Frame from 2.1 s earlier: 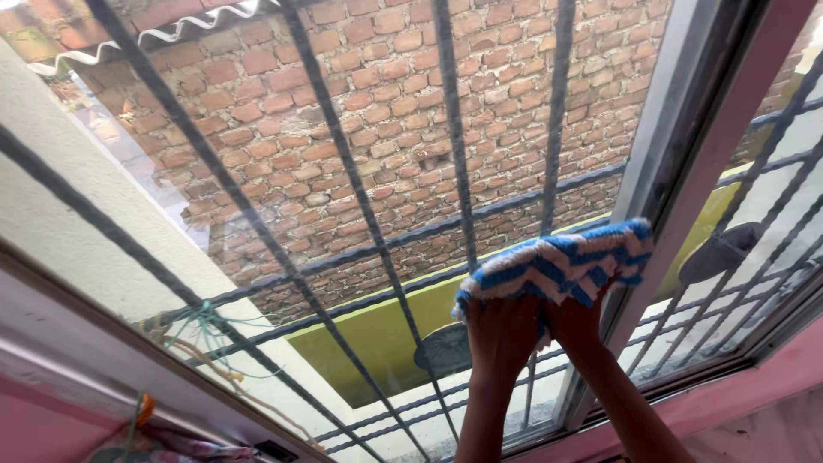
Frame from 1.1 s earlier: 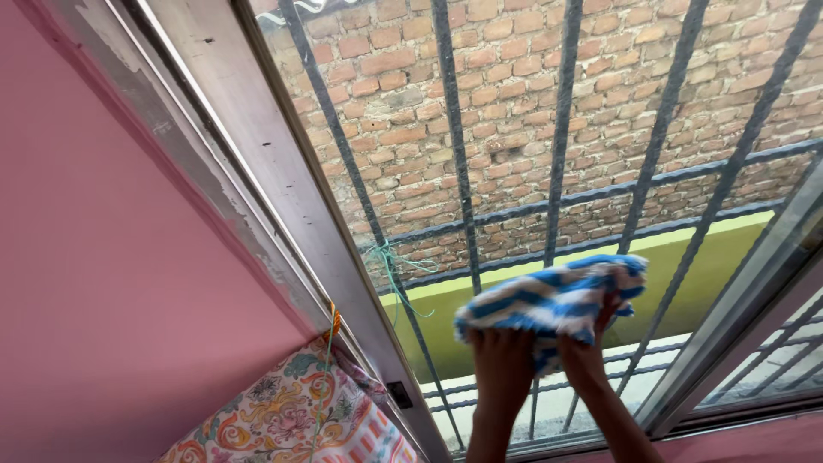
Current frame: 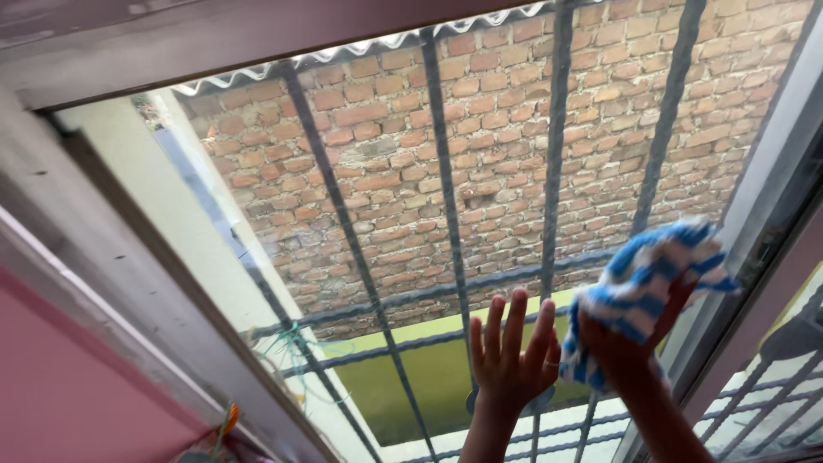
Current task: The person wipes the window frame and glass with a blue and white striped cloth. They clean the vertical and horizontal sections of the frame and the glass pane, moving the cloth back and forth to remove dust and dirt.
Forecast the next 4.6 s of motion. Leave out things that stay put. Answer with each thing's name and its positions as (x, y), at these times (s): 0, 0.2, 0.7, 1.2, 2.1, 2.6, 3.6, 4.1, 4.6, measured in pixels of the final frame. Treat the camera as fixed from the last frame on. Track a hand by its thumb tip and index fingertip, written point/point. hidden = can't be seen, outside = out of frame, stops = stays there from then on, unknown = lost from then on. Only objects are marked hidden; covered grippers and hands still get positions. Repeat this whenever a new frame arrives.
blue and white striped cloth: (639, 286) (663, 326) (730, 277) (777, 207) (772, 208) (739, 266) (716, 299) (728, 257) (707, 263)
left hand: (548, 333)/(547, 300) (543, 334)/(541, 300) (530, 311)/(528, 288) (731, 253)/(744, 213) (757, 254)/(746, 189) (763, 275)/(766, 198) (734, 277)/(737, 228) (712, 281)/(709, 238) (681, 326)/(681, 292)
right hand: (569, 340)/(609, 313) (612, 335)/(659, 311) (722, 214)/(761, 191) (753, 130)/(774, 120) (755, 195)/(757, 196) (733, 250)/(727, 251) (676, 311)/(683, 293) (673, 254)/(698, 231) (675, 257)/(676, 261)

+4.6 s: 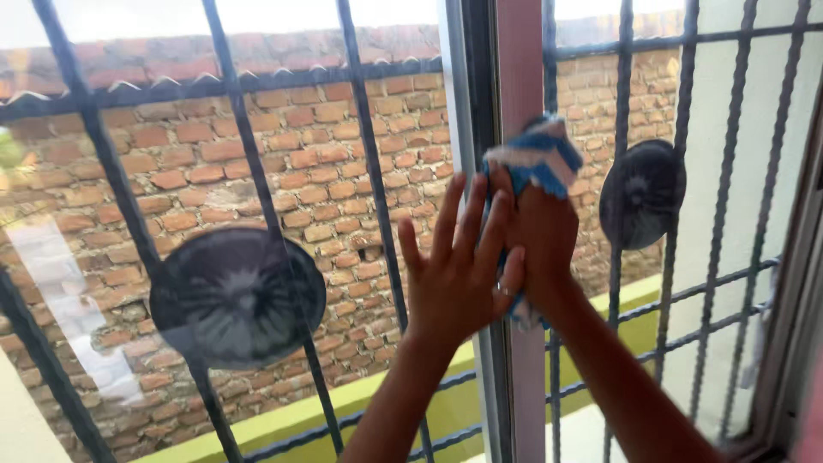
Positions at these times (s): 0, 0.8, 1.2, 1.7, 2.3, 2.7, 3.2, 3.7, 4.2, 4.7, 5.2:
blue and white striped cloth: (532, 174) (528, 97) (516, 217) (521, 227) (509, 363) (508, 431) (509, 433) outside outside outside outside
left hand: (513, 245)/(495, 191) (523, 221)/(495, 174) (482, 221)/(462, 176) (497, 270)/(490, 234) (501, 348)/(482, 303) (522, 425)/(484, 336) (494, 383)/(476, 344) (490, 405)/(477, 373) stops
right hand: (491, 168)/(505, 190) (491, 106)/(518, 115) (493, 196)/(514, 198) (499, 231)/(513, 219) (486, 346)/(516, 322) (489, 420)/(527, 391) (483, 425)/(494, 420) outside outside outside outside

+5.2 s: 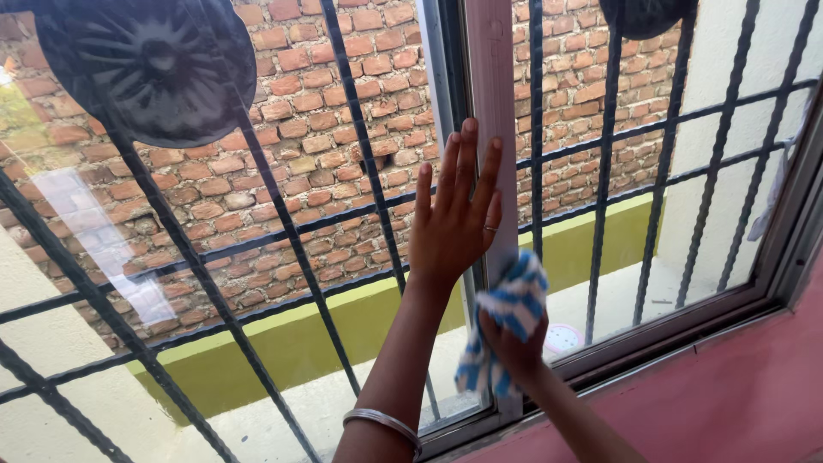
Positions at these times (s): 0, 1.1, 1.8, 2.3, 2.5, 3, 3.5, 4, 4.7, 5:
blue and white striped cloth: (507, 311) (512, 241) (513, 262) (520, 224) (524, 220) (529, 134) (539, 58) (529, 101) (526, 229) (528, 282)
left hand: (497, 188)/(493, 141) (533, 222)/(495, 147) (539, 238)/(499, 151) (547, 241)/(508, 148) (549, 243)/(507, 148) (552, 237)/(508, 145) (554, 223)/(516, 142) (544, 226)/(505, 143) (551, 237)/(505, 143) (552, 239)/(507, 154)
right hand: (482, 308)/(491, 302) (480, 243)/(496, 233) (481, 252)/(498, 239) (485, 228)/(504, 206) (488, 222)/(506, 204) (487, 135)/(505, 122) (496, 49)/(520, 42) (491, 114)/(509, 97) (494, 238)/(505, 227) (499, 281)/(512, 267)

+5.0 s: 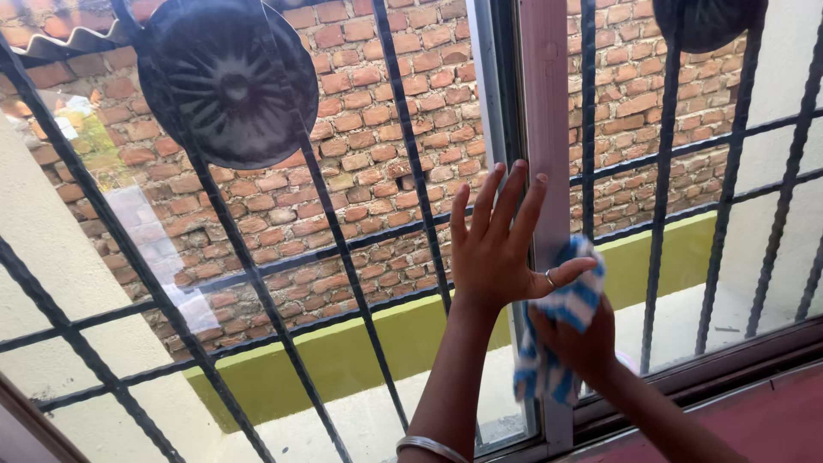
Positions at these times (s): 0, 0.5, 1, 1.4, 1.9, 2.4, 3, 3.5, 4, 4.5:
blue and white striped cloth: (563, 306) (558, 356) (560, 292) (558, 406) (569, 395) (564, 340) (559, 293) (556, 387) (563, 373) (558, 248)
left hand: (588, 265)/(537, 178) (587, 266)/(536, 183) (586, 261)/(536, 182) (572, 237)/(528, 191) (553, 344)/(532, 295) (557, 352)/(532, 297) (571, 388)/(533, 305) (575, 394)/(539, 308) (576, 416)/(541, 327) (577, 407)/(541, 321)
right hand: (532, 304)/(546, 290) (524, 334)/(535, 321) (529, 284)/(546, 277) (534, 389)/(539, 385) (545, 383)/(549, 374) (535, 348)/(541, 339) (526, 315)/(532, 307) (534, 377)/(543, 370) (534, 367)/(536, 352) (524, 252)/(529, 252)

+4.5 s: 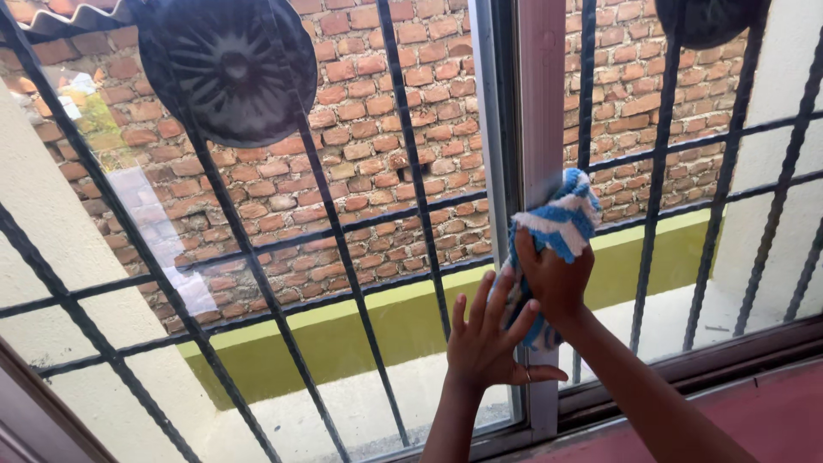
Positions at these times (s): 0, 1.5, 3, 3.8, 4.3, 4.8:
blue and white striped cloth: (553, 234) (571, 1) outside (561, 75) (536, 278) (540, 236)
left hand: (561, 378)/(533, 298) (567, 94)/(529, 48) (551, 86)/(515, 40) (539, 180)/(502, 135) (519, 243)/(486, 202) (520, 263)/(486, 220)
right hand: (522, 237)/(526, 236) (523, 17)/outside outside (524, 80)/(550, 58) (513, 266)/(530, 246) (514, 244)/(519, 232)

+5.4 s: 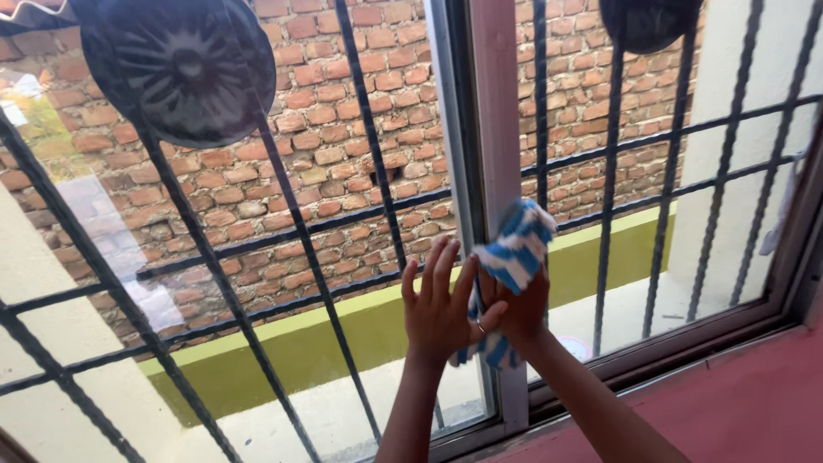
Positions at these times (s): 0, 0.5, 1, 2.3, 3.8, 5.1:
blue and white striped cloth: (512, 260) (518, 249) (517, 378) (522, 300) (510, 89) outside
left hand: (502, 304)/(470, 258) (512, 333)/(479, 281) (518, 347)/(480, 288) (523, 363)/(488, 294) (463, 138)/(447, 80) outside
right hand: (485, 271)/(493, 263) (487, 270)/(494, 263) (491, 367)/(501, 360) (486, 295)/(499, 286) (471, 74)/(496, 62) outside

